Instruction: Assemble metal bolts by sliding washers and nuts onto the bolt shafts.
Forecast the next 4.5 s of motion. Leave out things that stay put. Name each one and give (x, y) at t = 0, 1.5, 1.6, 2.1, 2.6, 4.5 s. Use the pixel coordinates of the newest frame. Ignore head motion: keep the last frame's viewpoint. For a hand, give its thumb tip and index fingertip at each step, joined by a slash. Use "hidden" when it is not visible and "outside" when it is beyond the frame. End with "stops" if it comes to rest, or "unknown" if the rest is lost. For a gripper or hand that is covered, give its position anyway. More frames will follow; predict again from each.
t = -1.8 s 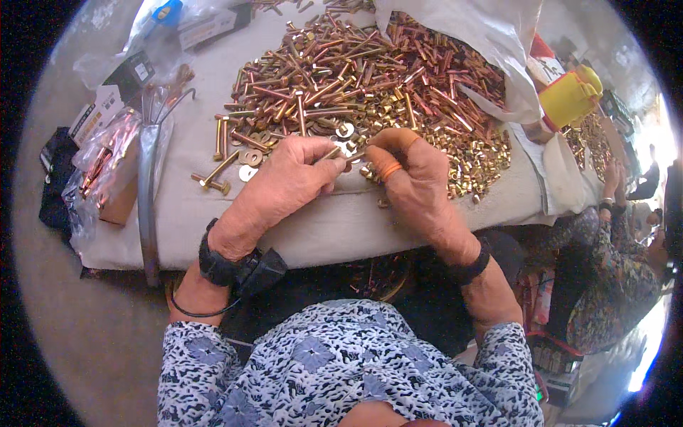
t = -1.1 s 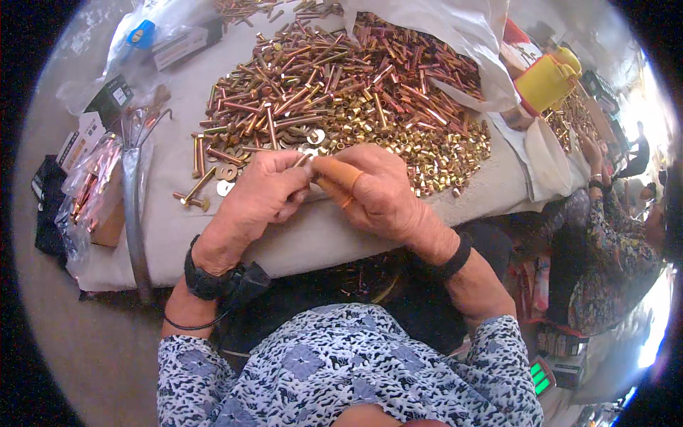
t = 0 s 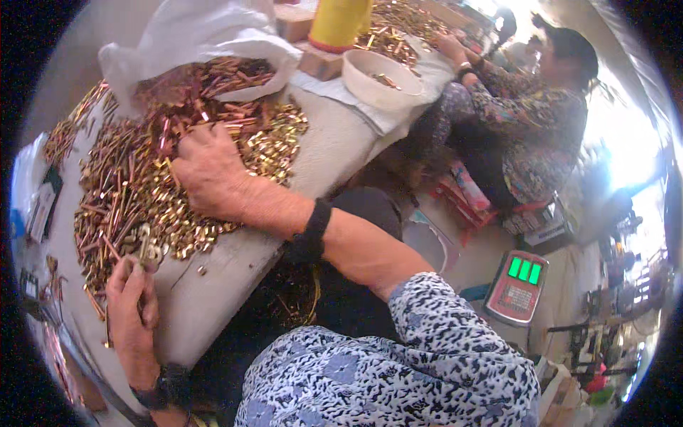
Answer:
long brass hex bolt: (140, 263) (139, 262) (136, 259) (137, 261) (137, 262) (176, 260)
copper-colored metal sleeve: hidden (151, 255) (146, 254) (138, 259) (138, 259) (178, 255)
left hand: (136, 268)/(145, 272) (136, 264)/(143, 272) (142, 264)/(148, 267) (132, 268)/(138, 267) (131, 270)/(138, 270) (170, 268)/(177, 280)
right hand: (189, 181)/(181, 170) (160, 249)/(150, 239) (156, 261)/(145, 246) (175, 269)/(175, 257) (183, 276)/(181, 267) (197, 240)/(180, 234)

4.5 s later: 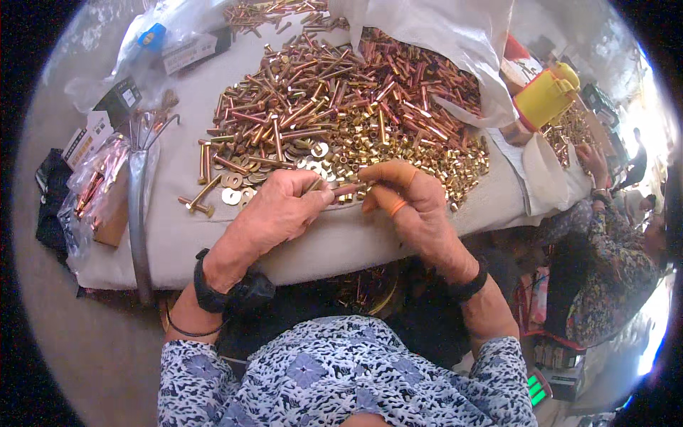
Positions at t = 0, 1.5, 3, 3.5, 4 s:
long brass hex bolt: (339, 192) (338, 213) (345, 213) (347, 211) (349, 207)
long brass hex bolt: (314, 187) (311, 212) (318, 214) (318, 213) (319, 207)
copper-colored metal sleeve: (346, 190) (344, 210) (352, 211) (354, 209) (354, 204)
small brass nut: (368, 185) (366, 207) (370, 207) (371, 206) (375, 202)
left hand: (330, 195)/(323, 207) (329, 219)/(328, 223) (337, 218)/(333, 221) stops
right hand: (378, 193)/(367, 176) (371, 212)/(369, 199) (379, 208)/(384, 196) (372, 206)/(378, 195) (376, 200)/(384, 200)

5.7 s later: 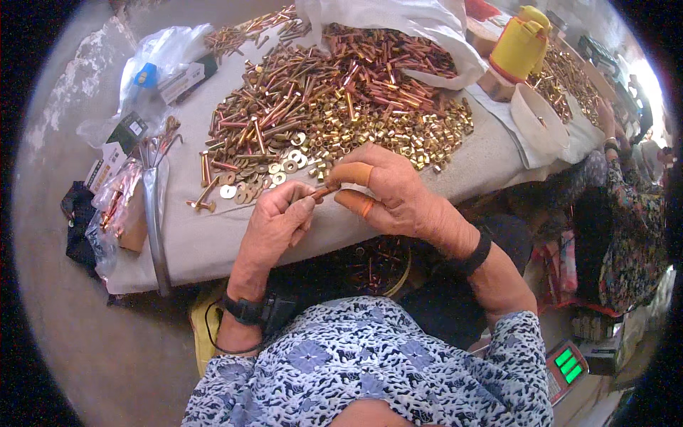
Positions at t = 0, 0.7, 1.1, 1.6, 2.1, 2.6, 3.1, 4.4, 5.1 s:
long brass hex bolt: (318, 195) (330, 217) hidden hidden hidden hidden hidden hidden hidden
long brass hex bolt: hidden (302, 211) (230, 200) (289, 192) (304, 196) (302, 185) (304, 188) (321, 192) (332, 194)
flat metal washer: hidden hidden hidden (302, 168) (307, 191) (304, 181) (308, 187) hidden hidden
copper-colored metal sleeve: (322, 193) (336, 216) hidden hidden hidden hidden hidden hidden hidden
small brass nut: (335, 188) (351, 215) hidden hidden hidden hidden hidden hidden hidden
left hand: (312, 198)/(318, 203) (317, 211)/(323, 211) (225, 183)/(251, 183) (287, 199)/(302, 201) (304, 200)/(311, 214) (297, 191)/(315, 193) (304, 192)/(316, 195) (316, 196)/(326, 199) (322, 198)/(328, 205)
right hand: (339, 194)/(342, 178) (349, 156)/(358, 152) (302, 170)/(297, 151) (312, 176)/(307, 165) (317, 196)/(311, 178) (380, 121)/(364, 103) (387, 114)/(389, 104) (332, 198)/(339, 187) (403, 178)/(400, 169)

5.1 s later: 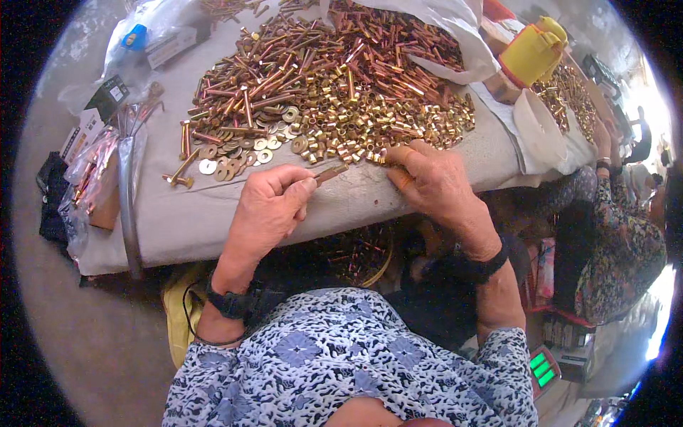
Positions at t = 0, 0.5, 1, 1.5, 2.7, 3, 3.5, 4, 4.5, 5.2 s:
long brass hex bolt: (323, 177) (326, 177) (330, 183) (330, 183) (334, 177) (332, 178) (334, 185) (342, 181) (334, 180) (331, 216)
copper-colored metal sleeve: (328, 175) (329, 176) (335, 182) (336, 181) (337, 176) (335, 177) (339, 184) (347, 180) (337, 178) (340, 214)
small brass nut: (382, 160) (379, 162) (377, 164) (354, 175) (360, 171) (358, 171) (353, 182) (362, 176) (355, 173) (355, 213)
left hand: (313, 181)/(317, 189) (315, 182)/(318, 189) (320, 188)/(322, 189) (320, 189)/(320, 190) (319, 187)/(318, 190) (317, 187)/(318, 191) (320, 188)/(317, 189) (327, 189)/(324, 193) (321, 188)/(321, 195) (310, 212)/(307, 193)
right hand: (399, 167)/(398, 157) (381, 177)/(389, 171) (381, 175)/(379, 163) (360, 181)/(360, 168) (356, 178)/(360, 174) (364, 173)/(370, 163) (363, 181)/(367, 168) (369, 175)/(373, 167) (365, 175)/(370, 167) (364, 165)/(369, 157)

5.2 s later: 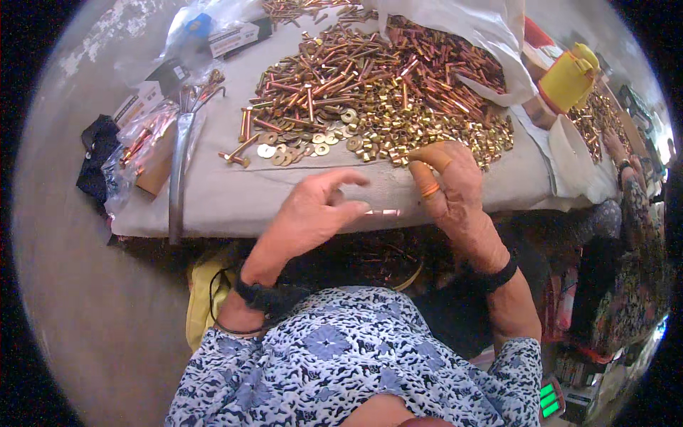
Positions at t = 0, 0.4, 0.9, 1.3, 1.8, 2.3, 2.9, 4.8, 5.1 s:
long brass hex bolt: (242, 147) (245, 148) (242, 153) (314, 169) (345, 177) (354, 182) (363, 176) (340, 177) (346, 175)
flat metal washer: hidden hidden hidden hidden (364, 159) (370, 170) (354, 182) (332, 183) (337, 183)
left hand: (357, 206)/(356, 189) (243, 160)/(233, 155) (238, 160)/(241, 165) (300, 177)/(308, 184) (331, 184)/(333, 195) (342, 186)/(347, 202) (346, 183)/(351, 195) (330, 184)/(336, 194) (335, 183)/(339, 194)
right hand: (412, 168)/(417, 161) (364, 156)/(361, 141) (375, 149)/(372, 139) (361, 156)/(359, 146) (370, 162)/(375, 154) (378, 187)/(372, 171) (438, 144)/(439, 130) (369, 164)/(372, 158) (377, 158)/(379, 147)

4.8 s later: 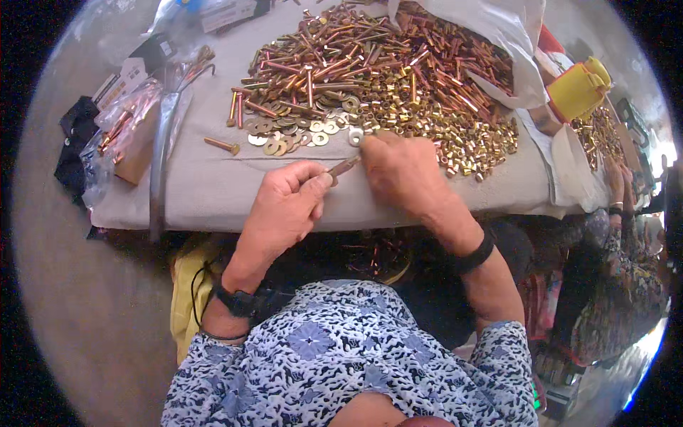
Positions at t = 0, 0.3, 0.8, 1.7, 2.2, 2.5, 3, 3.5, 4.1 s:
long brass hex bolt: (339, 170) (345, 168) (351, 174) (357, 186) (355, 183) (358, 185) (361, 182) (364, 186) (364, 190)
copper-colored metal sleeve: (343, 168) (347, 166) (355, 173) (360, 184) (359, 183) (361, 184) (363, 181) (368, 185) (368, 188)
small brass nut: hidden (372, 153) (381, 161) (378, 179) (381, 176) (385, 181) (387, 173) (386, 179) hidden
left hand: (329, 177)/(334, 187) (333, 176)/(337, 187) (339, 184)/(336, 190) (344, 195)/(345, 202) (342, 192)/(342, 196) (342, 195)/(340, 199) (345, 193)/(343, 199) (350, 194)/(347, 202) (353, 199)/(351, 207)
right hand: (369, 156)/(372, 150) (379, 151)/(382, 139) (380, 170)/(382, 156) (388, 188)/(383, 177) (385, 187)/(386, 171) (383, 187)/(384, 176) (393, 179)/(389, 173) (390, 179)/(392, 177) (388, 189)/(392, 186)

